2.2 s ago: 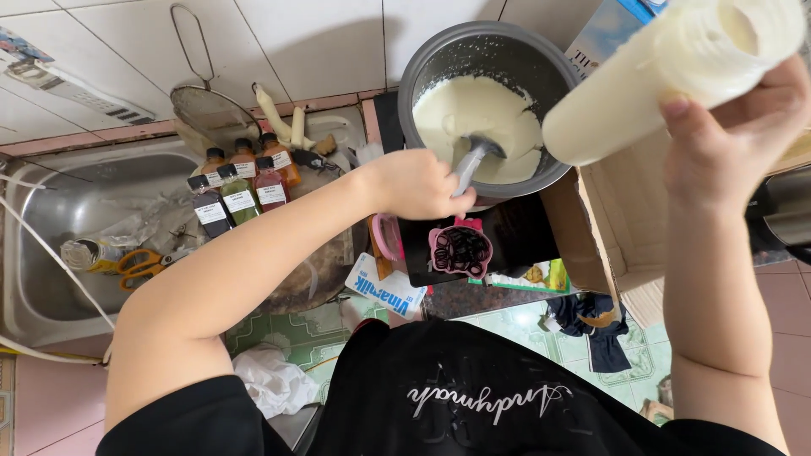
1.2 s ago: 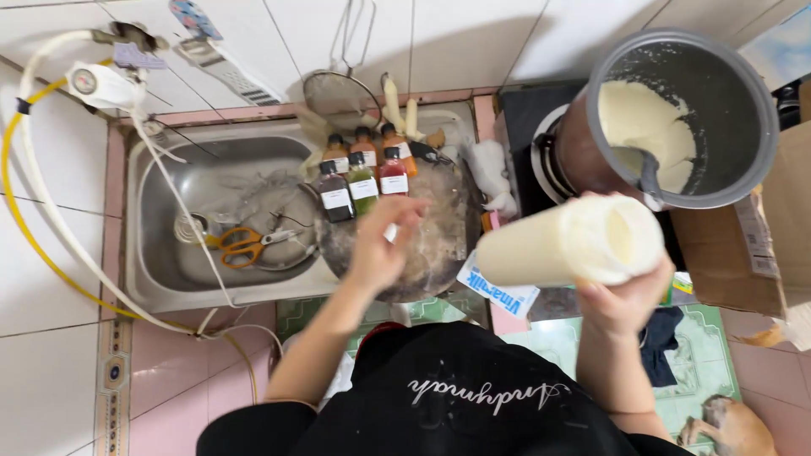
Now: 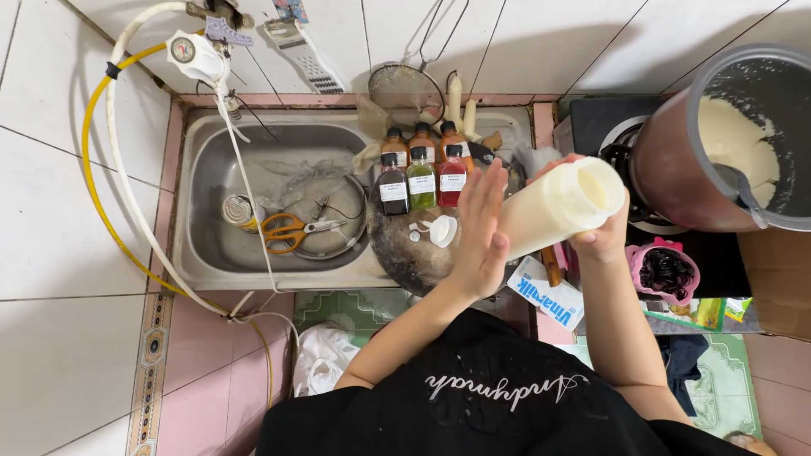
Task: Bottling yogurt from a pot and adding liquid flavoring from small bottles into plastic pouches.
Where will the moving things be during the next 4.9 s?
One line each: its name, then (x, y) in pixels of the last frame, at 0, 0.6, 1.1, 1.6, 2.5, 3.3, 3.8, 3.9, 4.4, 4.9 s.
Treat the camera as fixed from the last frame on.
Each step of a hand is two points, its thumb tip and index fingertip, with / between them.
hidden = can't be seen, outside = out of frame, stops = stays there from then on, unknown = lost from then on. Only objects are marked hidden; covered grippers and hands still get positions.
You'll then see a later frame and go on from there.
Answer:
squeeze bottle of yogurt: (558, 206) (539, 189) (506, 179) (496, 181) (496, 184) (495, 186) (495, 184) (494, 185) (513, 175) (507, 208)
white nozzle cap: (442, 231) (442, 231) (442, 231) (442, 231) (503, 160) (499, 167) (502, 166) (506, 166) (527, 140) (511, 199)
left hand: (502, 232)/(502, 170) (463, 229)/(515, 179) (429, 402)/(528, 348) (448, 258)/(456, 207) (504, 161)/(516, 145) (499, 182)/(502, 154) (495, 179)/(507, 164) (495, 188)/(508, 160) (506, 170)/(558, 144) (524, 218)/(522, 137)
right hand: (580, 238)/(567, 157) (537, 219)/(552, 150) (499, 188)/(525, 152) (488, 191)/(520, 157) (475, 191)/(506, 160) (473, 191)/(506, 158) (477, 190)/(505, 163) (476, 190)/(504, 158) (485, 182)/(518, 153) (491, 229)/(509, 178)

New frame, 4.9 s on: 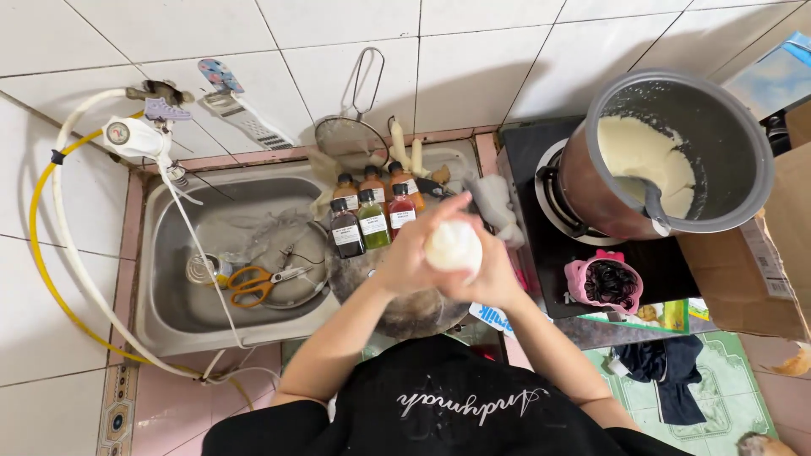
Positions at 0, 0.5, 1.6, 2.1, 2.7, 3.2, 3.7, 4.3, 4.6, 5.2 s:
squeeze bottle of yogurt: (452, 251) (451, 242) (458, 262) (445, 269) (451, 274) (485, 126) (472, 130) (460, 133) (459, 146) (459, 146)
white nozzle cap: (452, 244) (448, 235) (456, 255) (441, 259) (448, 265) (492, 106) (478, 113) (468, 118) (464, 129) (464, 129)
white faucet knob: (120, 133) (120, 133) (120, 133) (120, 133) (120, 133) (120, 133) (120, 133) (129, 137) (145, 147) (145, 147)
left hand: (465, 261)/(452, 187) (478, 268)/(435, 181) (475, 299)/(430, 193) (464, 303)/(422, 204) (459, 307)/(457, 202) (308, 229)/(361, 202) (284, 206)/(286, 193) (171, 139)/(121, 122) (215, 205)/(226, 204) (238, 221)/(232, 215)
right hand: (444, 271)/(454, 220) (430, 262)/(462, 218) (442, 291)/(459, 239) (432, 289)/(453, 238) (448, 304)/(440, 245) (464, 132)/(497, 108) (451, 135)/(484, 113) (442, 140)/(496, 112) (452, 165)/(500, 134) (456, 168)/(491, 138)

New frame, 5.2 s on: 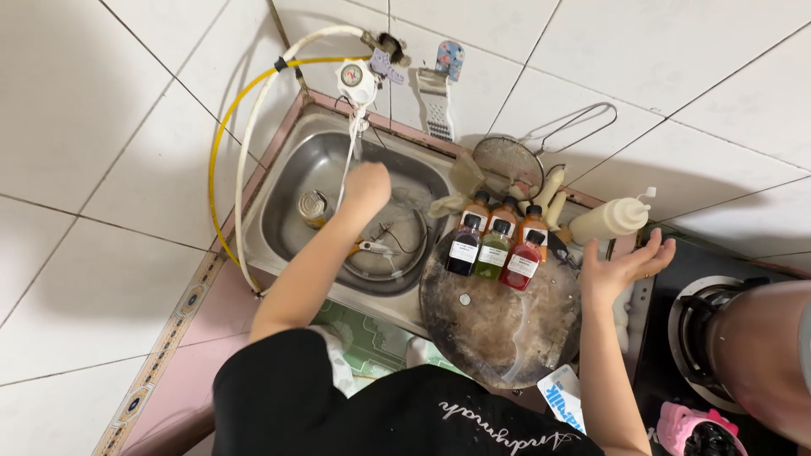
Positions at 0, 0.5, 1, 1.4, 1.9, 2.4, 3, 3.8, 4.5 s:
small black bottle cap: (471, 222) (471, 222) (471, 222) (471, 222) (471, 222) (471, 222) (471, 222) (471, 222) (455, 224)
left hand: (374, 176)/(371, 168) (366, 78)/(349, 68) (388, 204)/(383, 176) (402, 210)/(384, 178) (357, 262)/(368, 217) (329, 360)/(332, 365) (357, 378)/(363, 392) (591, 272)/(600, 271) (452, 245)/(442, 210)
right hand: (595, 240)/(654, 233) (600, 251)/(656, 238) (637, 288)/(682, 266) (605, 281)/(646, 264) (389, 238)/(389, 202) (484, 382)/(486, 330) (583, 418)/(583, 388) (586, 309)/(606, 287) (515, 287)/(535, 267)

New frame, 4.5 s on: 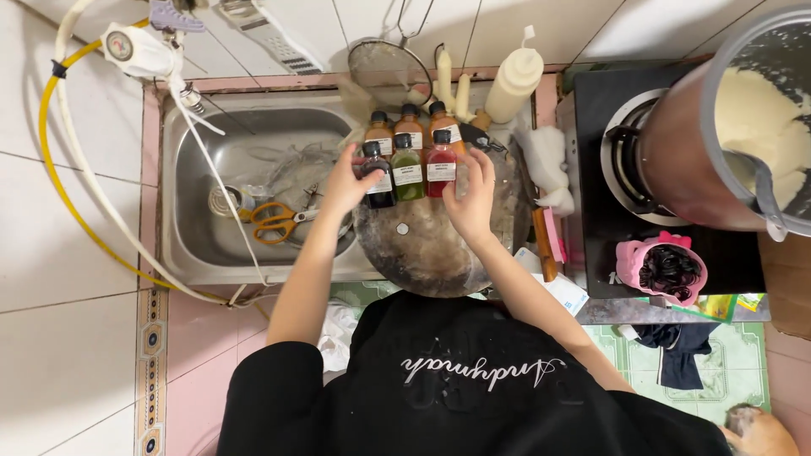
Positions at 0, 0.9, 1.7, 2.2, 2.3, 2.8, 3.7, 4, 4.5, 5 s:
dark purple flavoring bottle: (376, 177) (500, 322) (486, 214) hidden hidden hidden (477, 217) (470, 207) (448, 216) (474, 229)
small black bottle cap: (370, 149) hidden (485, 205) hidden hidden hidden hidden (450, 187) (480, 257) (528, 368)
left hand: (379, 173)/(353, 141) (475, 382)/(490, 335) (500, 214)/(456, 208) (459, 267)/(464, 251) (466, 257)/(460, 243) (477, 199)/(462, 207) (492, 209)/(454, 198) (459, 216)/(468, 187) (442, 169)/(438, 187) (488, 351)/(528, 345)
right hand: (450, 186)/(459, 156) (488, 364)/(466, 337) (459, 223)/(475, 201) (444, 279)/(453, 261) (441, 273)/(451, 252) (452, 218)/(463, 211) (439, 208)/(456, 196) (436, 215)/(451, 194) (422, 215)/(444, 193) (454, 238)/(458, 215)

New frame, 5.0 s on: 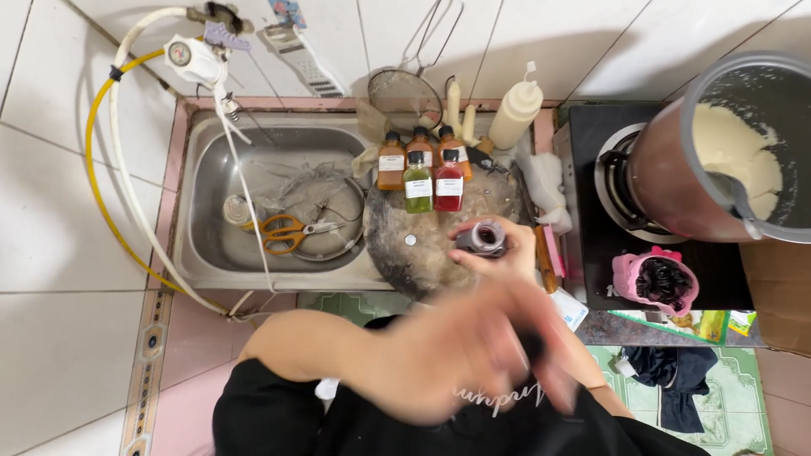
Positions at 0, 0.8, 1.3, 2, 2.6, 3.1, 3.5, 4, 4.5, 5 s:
dark purple flavoring bottle: (480, 239) (516, 197) (502, 167) (505, 177) stops
small black bottle cap: (528, 345) (389, 201) (393, 209) (399, 215) stops
clear plastic pouch: hidden hidden hidden hidden hidden hidden (640, 144) (519, 223) (496, 247) (475, 240)
left hand: (493, 327)/(529, 330) (403, 207)/(389, 189) (401, 219)/(393, 191) (390, 214)/(368, 184) (561, 194)/(571, 185) (564, 186)/(559, 183) (614, 128)/(611, 125) (491, 205)/(494, 201) (500, 227)/(485, 225) (488, 220)/(478, 221)
right hand: (461, 249)/(465, 229) (494, 205)/(508, 188) (488, 175)/(499, 160) (541, 179)/(555, 164) (560, 194)/(567, 190) (539, 199)/(551, 199) (550, 199)/(557, 182) (552, 250)/(554, 230) (495, 263)/(486, 248) (479, 267)/(481, 255)

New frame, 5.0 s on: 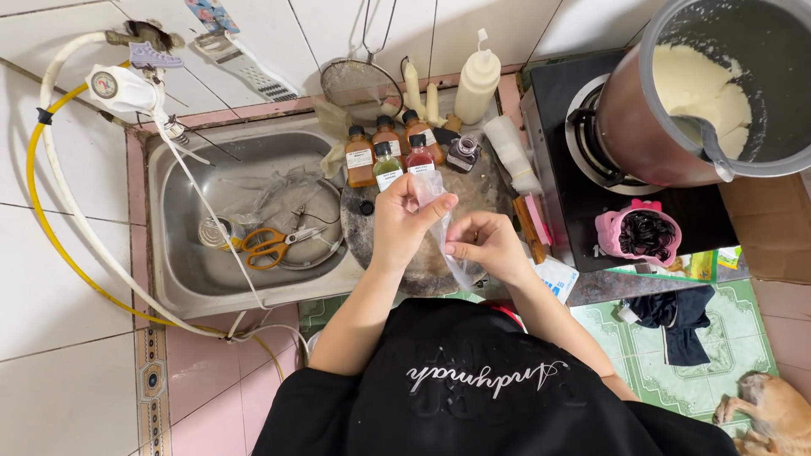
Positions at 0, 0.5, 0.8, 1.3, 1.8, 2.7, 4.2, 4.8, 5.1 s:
clear plastic pouch: (440, 222) (457, 209) (456, 223) (458, 220) (461, 222) (487, 223) (480, 250) (493, 248) (494, 249)
left hand: (448, 200)/(439, 202) (452, 203)/(466, 174) (465, 216)/(457, 215) (446, 202)/(458, 183) (464, 212)/(465, 207) (478, 228)/(477, 217) (476, 236)/(474, 225) (477, 220)/(471, 212) (476, 221)/(471, 212)
right hand: (449, 248)/(450, 235) (454, 241)/(449, 237) (457, 238)/(451, 239) (460, 243)/(455, 235) (473, 246)/(480, 201) (465, 238)/(503, 182) (474, 264)/(462, 256) (511, 233)/(471, 251) (512, 230)/(470, 244)

